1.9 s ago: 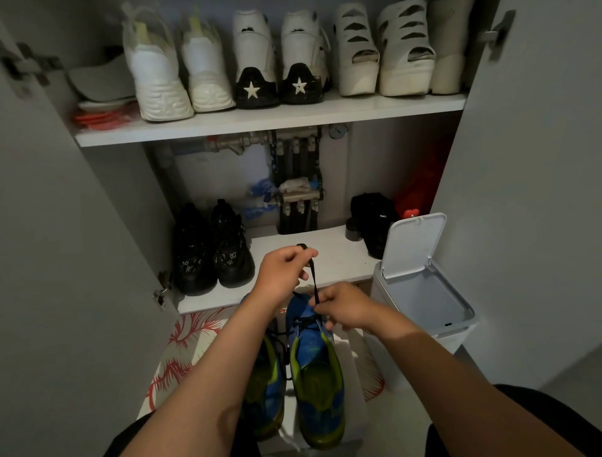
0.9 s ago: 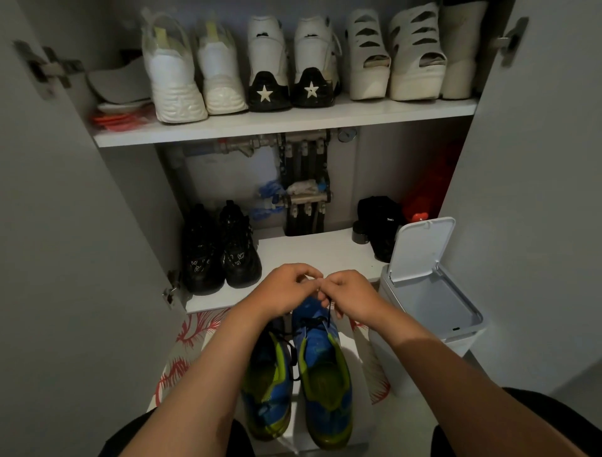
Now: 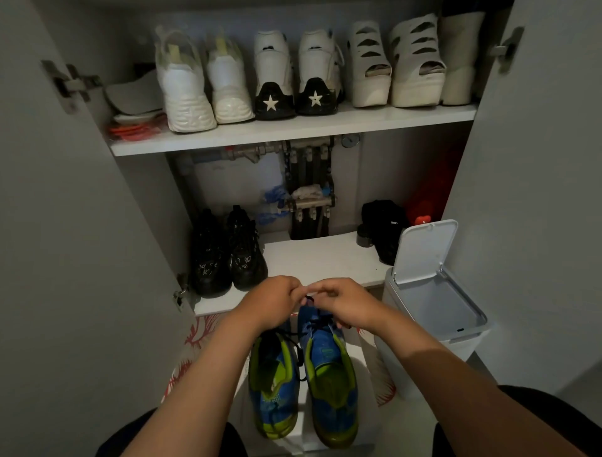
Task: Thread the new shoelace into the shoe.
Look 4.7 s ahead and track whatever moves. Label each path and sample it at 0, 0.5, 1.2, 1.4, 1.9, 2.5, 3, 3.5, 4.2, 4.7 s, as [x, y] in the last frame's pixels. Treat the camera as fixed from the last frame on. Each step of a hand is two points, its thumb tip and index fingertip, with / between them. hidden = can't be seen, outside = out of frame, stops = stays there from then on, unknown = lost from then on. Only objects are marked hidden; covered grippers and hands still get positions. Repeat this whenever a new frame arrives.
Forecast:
black shoelace: [309, 299] [318, 298] [313, 305] [315, 305] [313, 314] [313, 326] [311, 328] [310, 327] [294, 308] [286, 283]
left hand: [304, 288]/[299, 305] [301, 293]/[295, 307] [310, 296]/[303, 312] [308, 300]/[304, 314] [314, 301]/[307, 317] [310, 343]/[298, 352] [302, 341]/[297, 350] [303, 330]/[295, 346] [278, 292]/[281, 297] [300, 305]/[302, 310]
right hand: [314, 301]/[304, 294] [338, 298]/[339, 310] [314, 305]/[314, 313] [318, 307]/[317, 312] [314, 308]/[312, 309] [329, 325]/[334, 336] [324, 334]/[330, 344] [321, 331]/[326, 343] [300, 323]/[300, 326] [283, 270]/[283, 276]

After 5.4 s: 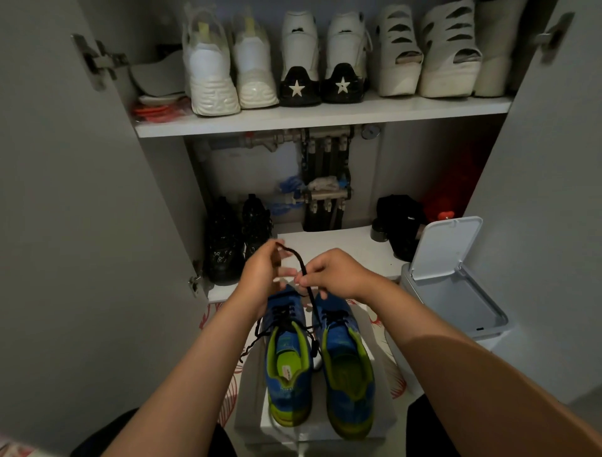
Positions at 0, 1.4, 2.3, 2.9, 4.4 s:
black shoelace: [302, 267] [264, 328] [311, 271] [336, 275] [338, 320]
left hand: [278, 245]/[290, 243] [229, 326]/[227, 312] [300, 238]/[313, 241] [324, 274]/[329, 288] [324, 304]/[326, 309]
right hand: [299, 282]/[303, 289] [299, 303]/[305, 318] [327, 279]/[321, 287] [347, 285]/[349, 297] [348, 328]/[363, 337]

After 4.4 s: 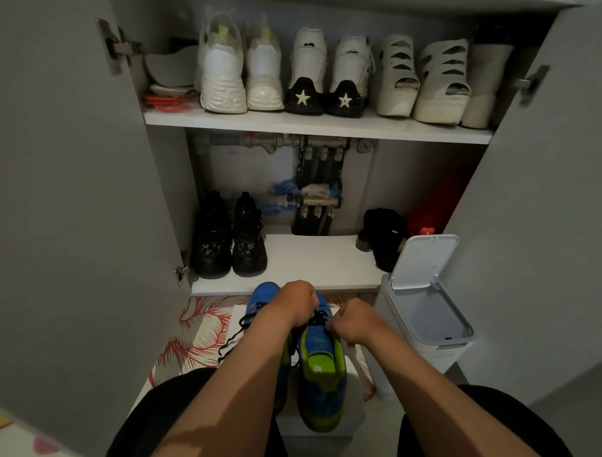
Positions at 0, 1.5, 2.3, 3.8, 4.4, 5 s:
black shoelace: [319, 318] [327, 323] [341, 280] [332, 279] [318, 306] [310, 288]
left hand: [308, 303]/[309, 307] [320, 323]/[318, 324] [345, 293]/[338, 306] [330, 259]/[330, 269] [314, 274]/[323, 282] [282, 284]/[280, 293]
right hand: [328, 327]/[341, 337] [342, 330]/[339, 340] [359, 280]/[354, 276] [331, 300]/[330, 308] [311, 282]/[314, 295] [333, 285]/[338, 300]

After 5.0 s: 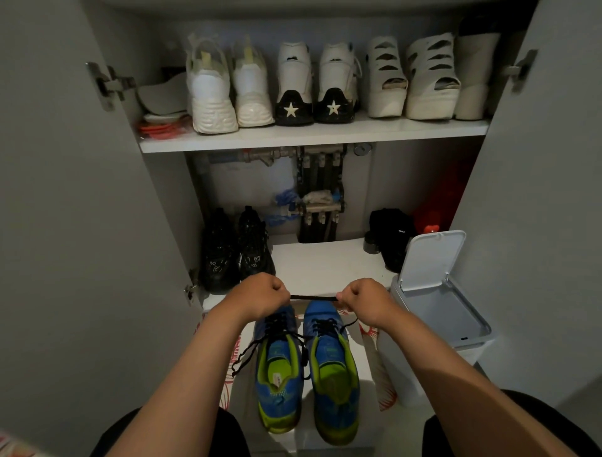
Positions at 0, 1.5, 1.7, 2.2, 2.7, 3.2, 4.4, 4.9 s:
black shoelace: [315, 298] [323, 315] [323, 318] [318, 328] [315, 327] [314, 326] [303, 295] [291, 287]
left hand: [286, 296]/[285, 305] [319, 306]/[314, 321] [321, 306]/[313, 322] [308, 344]/[305, 350] [304, 344]/[310, 347] [303, 335]/[307, 342] [310, 315]/[308, 325] [281, 263]/[289, 269]
right hand: [338, 293]/[344, 307] [326, 317]/[321, 316] [325, 311]/[324, 318] [331, 330]/[334, 334] [326, 335]/[326, 341] [324, 342]/[327, 341] [299, 287]/[297, 291] [298, 312]/[298, 315]

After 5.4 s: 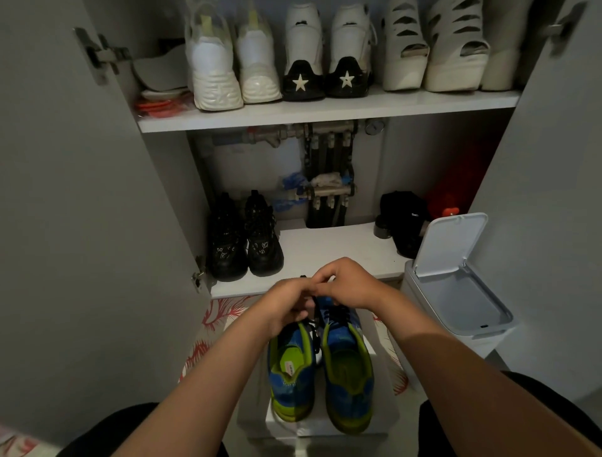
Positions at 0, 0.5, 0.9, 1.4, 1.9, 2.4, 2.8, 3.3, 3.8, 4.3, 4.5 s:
black shoelace: [309, 288] [292, 315] [271, 330] [320, 285] [345, 279] [346, 273] [336, 272] [343, 284] [343, 301] [348, 315] [350, 316]
left hand: [317, 289]/[320, 289] [257, 274]/[268, 275] [235, 309]/[231, 291] [309, 310]/[315, 316] [324, 302]/[327, 315] [344, 293]/[345, 265] [314, 286]/[313, 300] [331, 286]/[334, 262] [343, 295]/[345, 305] [342, 315]/[340, 324] [349, 320]/[346, 329]
right hand: [310, 288]/[307, 290] [310, 309]/[306, 311] [300, 304]/[305, 318] [315, 262]/[307, 276] [361, 246]/[346, 257] [344, 263]/[333, 268] [360, 258]/[348, 259] [339, 282]/[332, 283] [344, 298]/[348, 297] [362, 330]/[367, 335] [364, 330]/[366, 332]

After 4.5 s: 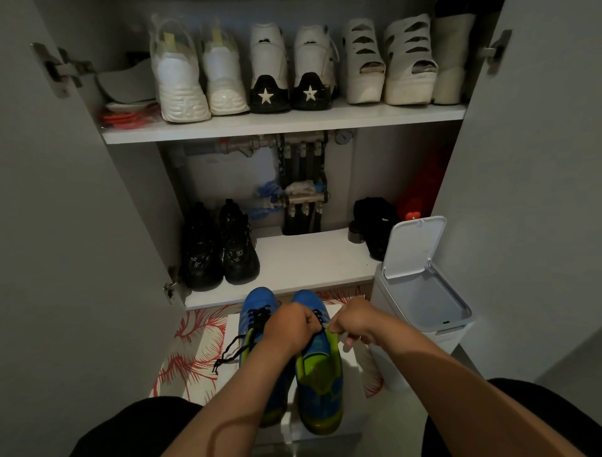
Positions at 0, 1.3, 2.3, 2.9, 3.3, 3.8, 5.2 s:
black shoelace: [320, 318] [338, 295] [331, 270] [328, 274] [327, 300] [307, 286] [305, 319]
left hand: [319, 323]/[316, 331] [332, 311]/[330, 317] [313, 270]/[322, 269] [327, 279]/[331, 292] [313, 279]/[329, 265] [294, 286]/[295, 292] [296, 319]/[286, 332]
right hand: [334, 332]/[336, 333] [353, 277]/[347, 284] [326, 278]/[323, 290] [336, 259]/[326, 269] [314, 268]/[310, 290] [312, 283]/[310, 292] [314, 324]/[312, 328]

